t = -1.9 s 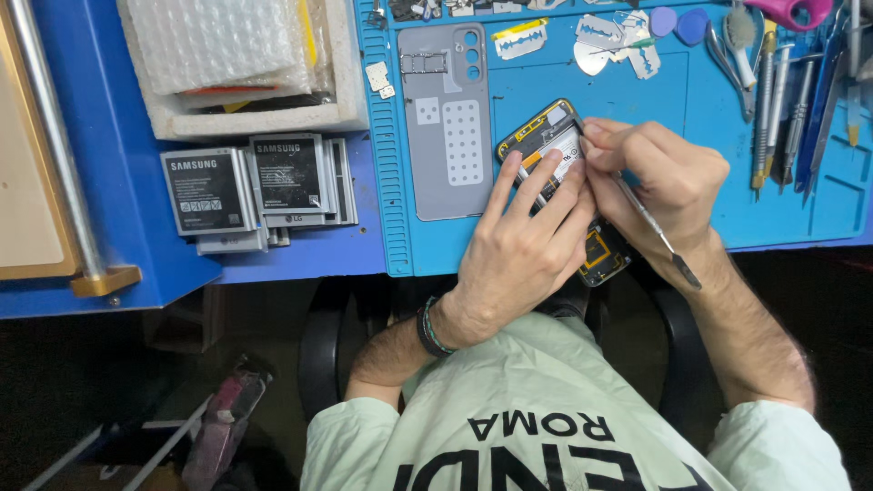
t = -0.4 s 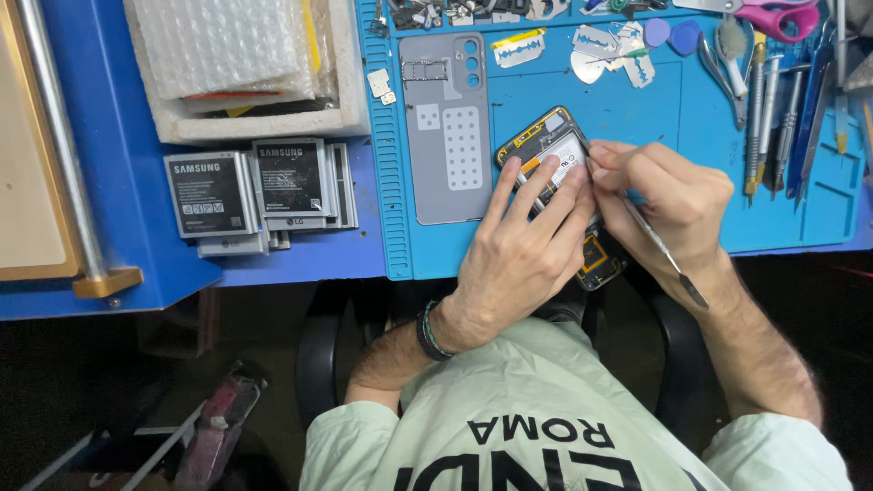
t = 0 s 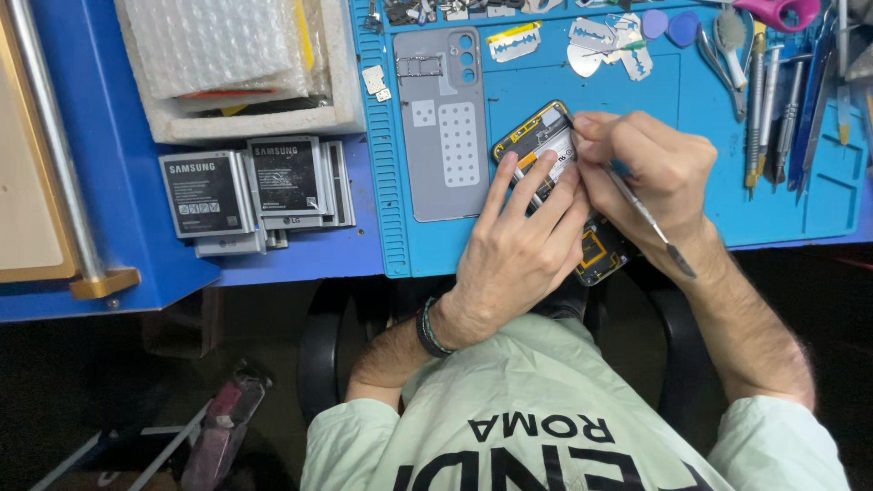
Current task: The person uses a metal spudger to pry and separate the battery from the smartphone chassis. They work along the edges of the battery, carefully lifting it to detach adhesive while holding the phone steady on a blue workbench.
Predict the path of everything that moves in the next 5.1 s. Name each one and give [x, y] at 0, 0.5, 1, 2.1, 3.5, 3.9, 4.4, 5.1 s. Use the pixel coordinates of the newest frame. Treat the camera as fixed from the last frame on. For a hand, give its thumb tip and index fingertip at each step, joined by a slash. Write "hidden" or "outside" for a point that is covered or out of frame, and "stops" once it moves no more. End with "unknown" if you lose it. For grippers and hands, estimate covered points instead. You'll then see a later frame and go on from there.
metal spudger: [632, 198] [636, 202] [640, 209] [593, 148] [749, 199] [693, 179] [651, 200] [643, 201]
right hand: [585, 143]/[592, 158] [587, 145]/[594, 163] [594, 158]/[603, 169] [614, 128]/[605, 136] [668, 193]/[674, 193] [608, 135]/[635, 155] [588, 144]/[612, 159] [580, 148]/[600, 164]

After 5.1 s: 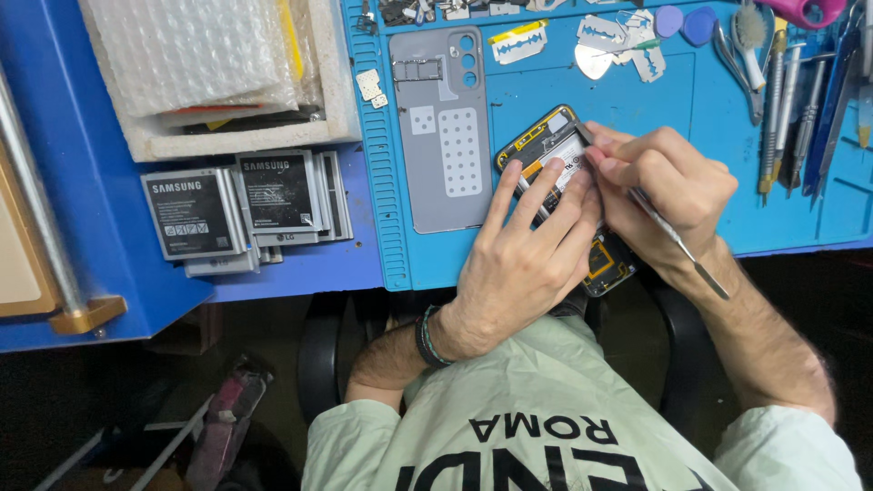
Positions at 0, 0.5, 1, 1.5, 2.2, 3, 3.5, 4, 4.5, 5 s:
right hand: [589, 158]/[610, 175] [594, 162]/[617, 184] [596, 167]/[617, 186] [598, 163]/[620, 185] [599, 164]/[615, 184] [603, 161]/[618, 185] [592, 146]/[611, 173] stops

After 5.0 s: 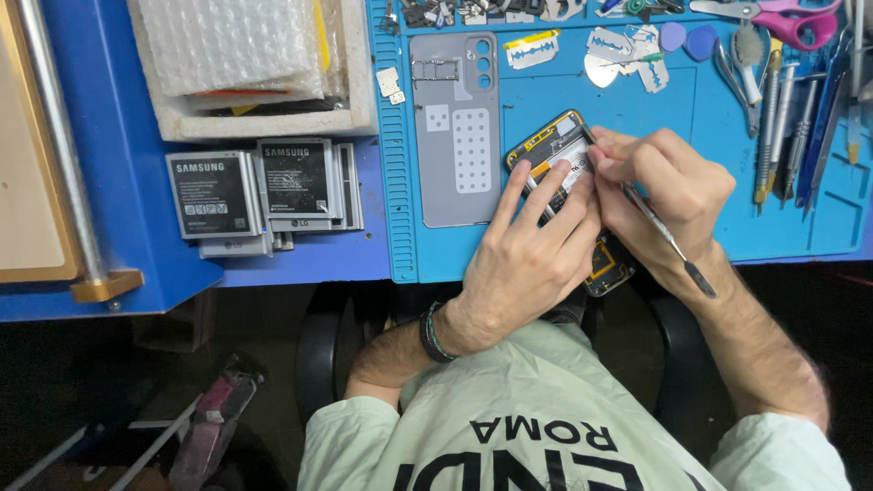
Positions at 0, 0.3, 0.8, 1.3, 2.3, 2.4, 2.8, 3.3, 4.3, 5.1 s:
metal spudger: [649, 213] [648, 213] [651, 221] [642, 211] [636, 204] [634, 200] [691, 199] [613, 111] [675, 118] [742, 169]
left hand: [589, 230]/[594, 194] [588, 229]/[593, 194] [589, 233]/[596, 190] [587, 233]/[590, 207] [588, 234]/[594, 199] [589, 234]/[597, 200] [587, 238]/[601, 197] [587, 235]/[601, 198] [588, 234]/[601, 198] [590, 249]/[605, 226]
right hand: [598, 150]/[609, 175] [596, 147]/[607, 173] [597, 160]/[612, 182] [593, 149]/[605, 170] [589, 146]/[603, 165] [586, 142]/[598, 161] [608, 135]/[625, 152] [575, 123]/[584, 103] [631, 100]/[692, 147] [689, 138]/[699, 125]

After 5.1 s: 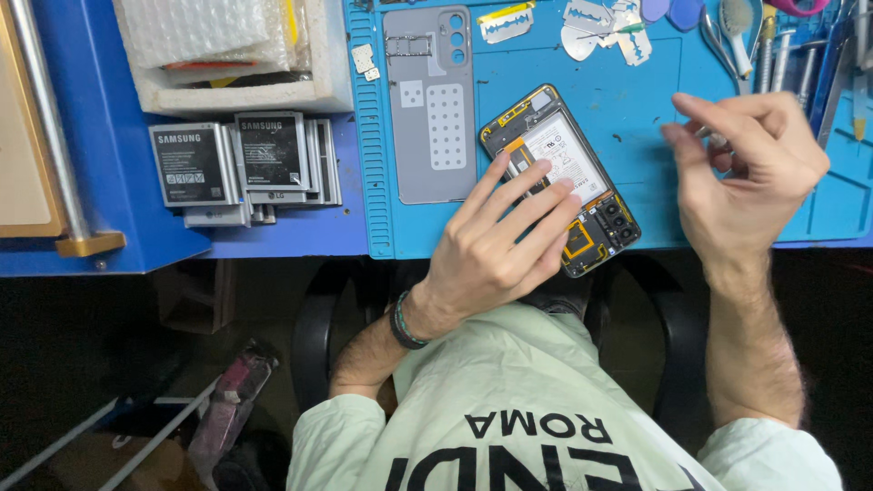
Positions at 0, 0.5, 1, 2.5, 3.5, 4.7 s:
metal spudger: [730, 145] [717, 174] [590, 174] [618, 158] [588, 177] [640, 201]
left hand: [561, 224]/[576, 200] [498, 176]/[504, 139] [545, 204]/[509, 116] [506, 109]/[515, 139] [520, 118]/[508, 122] [549, 137]/[522, 157]
right hand: [677, 114]/[684, 98] [659, 121]/[663, 118] [570, 128]/[543, 122] [581, 120]/[575, 122] [537, 172]/[578, 161] [578, 168]/[623, 124]

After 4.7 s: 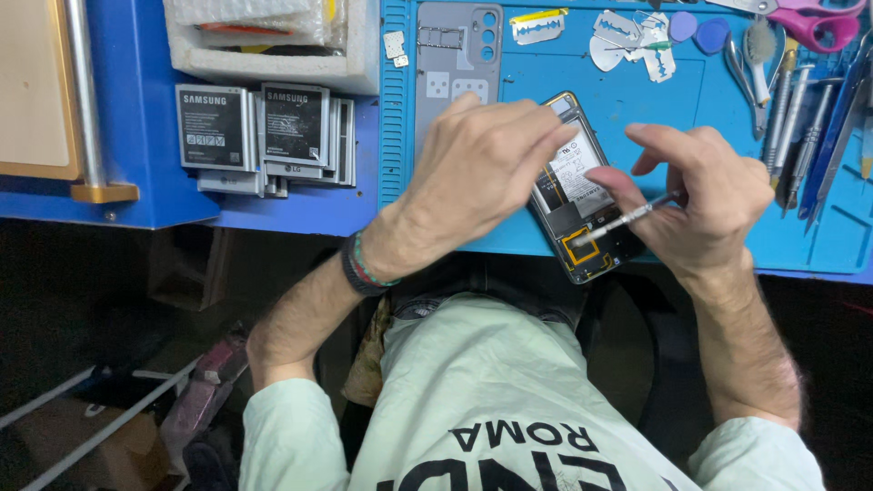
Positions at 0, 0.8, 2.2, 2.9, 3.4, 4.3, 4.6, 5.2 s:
metal spudger: [648, 207] [676, 172] [631, 220] [601, 201] [614, 211] [614, 217] stops
left hand: [568, 133]/[539, 151] [526, 100]/[525, 121] [511, 87]/[509, 114] [510, 119]/[497, 123] [536, 136]/[537, 99] [552, 82]/[537, 115] [554, 97]/[527, 103] [538, 96]/[528, 97]
right hand: [590, 170]/[639, 130] [671, 123]/[672, 128] [586, 176]/[578, 153] [582, 145]/[579, 134] [585, 163]/[583, 142] [580, 171]/[581, 139] stops

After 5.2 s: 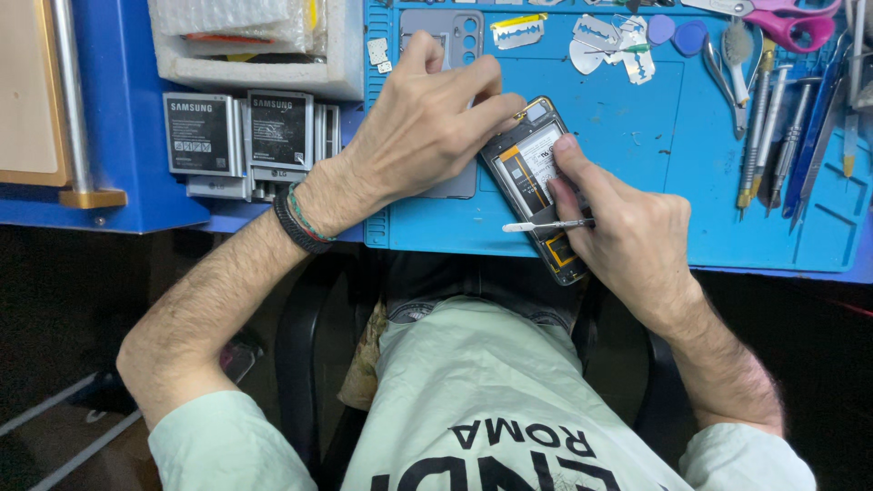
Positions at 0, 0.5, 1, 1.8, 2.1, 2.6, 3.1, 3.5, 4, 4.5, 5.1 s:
metal spudger: [593, 222] [595, 223] [592, 223] [608, 238] [680, 267] [687, 241] [686, 248] [761, 264] [678, 256] [592, 257] [579, 264]
opened smartphone with exposed battery: [552, 191] [553, 190] [553, 190] [553, 191] [560, 190] [559, 191] [587, 189] [599, 195] [610, 190] stops
left hand: [515, 103]/[506, 104] [529, 86]/[522, 113] [535, 112]/[515, 112] [576, 117]/[537, 111] [658, 110]/[638, 131] [544, 188]/[583, 103] [563, 230]/[587, 106] [547, 255]/[523, 150] [548, 230]/[528, 130] [545, 233]/[527, 136] [541, 232]/[525, 140]
right hand: [561, 179]/[562, 145] [561, 180]/[561, 144] [561, 178]/[561, 144] [582, 188]/[577, 169] [660, 208]/[659, 199] [634, 213]/[644, 192] [621, 222]/[660, 184] [770, 262]/[766, 249] [612, 221]/[624, 217] [554, 206]/[567, 222] [547, 202]/[552, 223]

